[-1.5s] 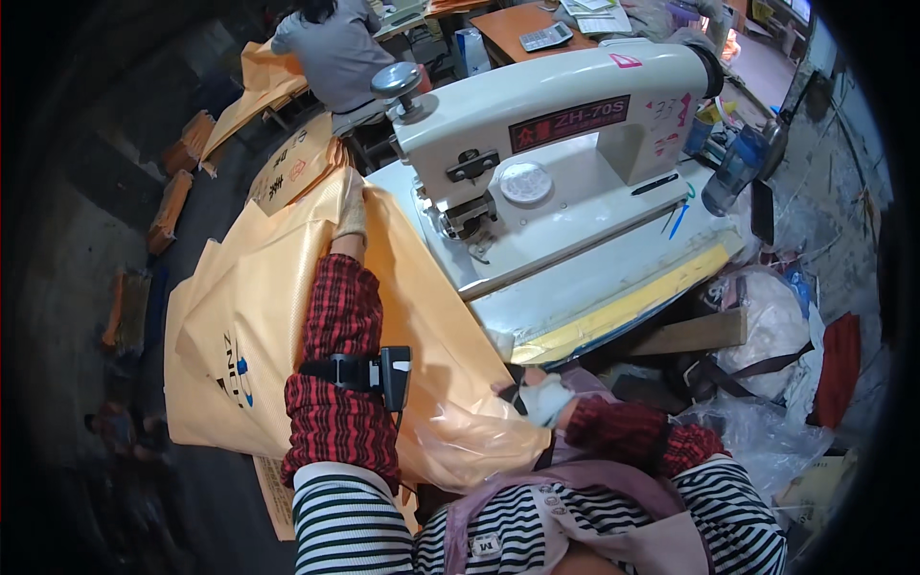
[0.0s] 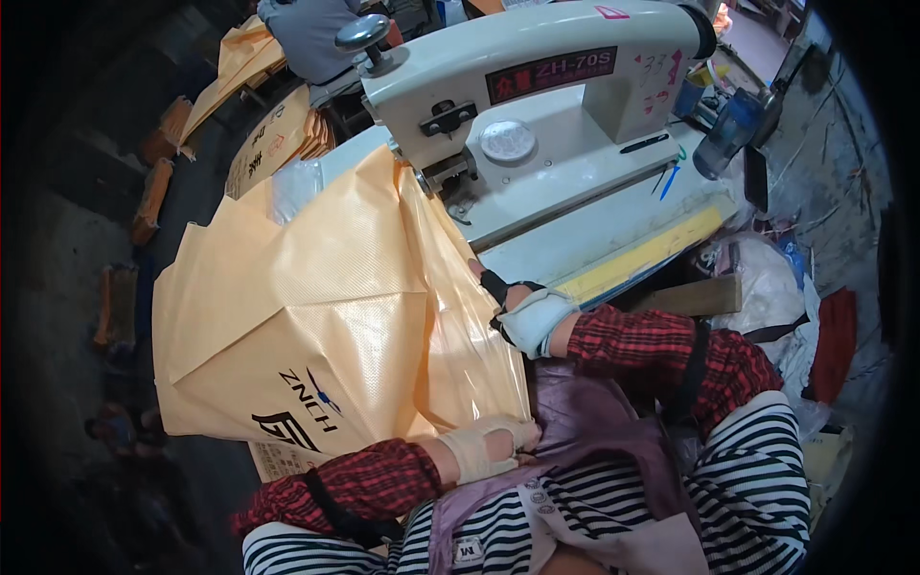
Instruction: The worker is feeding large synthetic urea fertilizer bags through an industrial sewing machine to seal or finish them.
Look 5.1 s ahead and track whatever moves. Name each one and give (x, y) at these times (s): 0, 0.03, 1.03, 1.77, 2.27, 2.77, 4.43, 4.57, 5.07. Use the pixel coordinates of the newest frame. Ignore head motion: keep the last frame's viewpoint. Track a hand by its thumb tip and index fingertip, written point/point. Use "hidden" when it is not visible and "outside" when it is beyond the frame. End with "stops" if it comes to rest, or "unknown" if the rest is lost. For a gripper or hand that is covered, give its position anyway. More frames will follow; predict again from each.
yellow woven urea fertilizer bag: (345, 316) (343, 315) (333, 296) (337, 216) (303, 262) (307, 260) (325, 284) stops
left hand: (529, 450)/(532, 440) (528, 454)/(531, 446) (507, 435)/(504, 432) (380, 324)/(368, 321) (480, 417)/(473, 405) (469, 434)/(463, 421) (433, 355)/(420, 324) (434, 372)/(417, 349) (467, 317)/(453, 317)
right hand: (504, 328)/(500, 310) (502, 329)/(499, 311) (612, 325)/(611, 273) (464, 272)/(469, 224) (451, 311)/(465, 283) (465, 306)/(477, 257) (516, 373)/(487, 373) (513, 369)/(479, 368) (510, 377)/(484, 373)

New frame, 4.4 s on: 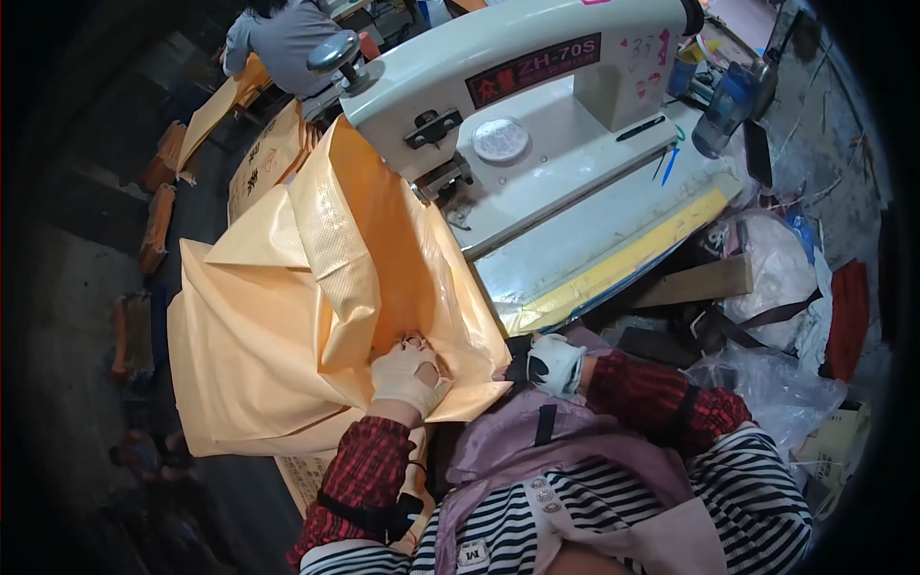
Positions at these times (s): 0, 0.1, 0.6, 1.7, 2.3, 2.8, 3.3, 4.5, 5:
yellow woven urea fertilizer bag: (331, 302) (330, 303) (331, 299) (314, 269) (277, 283) (295, 311) (151, 313) (305, 391) (311, 399)
left hand: (444, 363)/(428, 333) (445, 379)/(427, 358) (474, 323)/(459, 324) (482, 336)/(481, 331) (477, 322)/(475, 320) (224, 299)/(248, 291) (86, 454)/(79, 436) (306, 498)/(310, 493) (329, 500)/(331, 492)
right hand: (528, 374)/(500, 375) (525, 369)/(491, 372) (522, 378)/(496, 375) (472, 293)/(487, 287) (387, 250)/(402, 232) (487, 357)/(465, 330) (461, 272)/(457, 254) (417, 235)/(409, 228) (497, 280)/(495, 267)

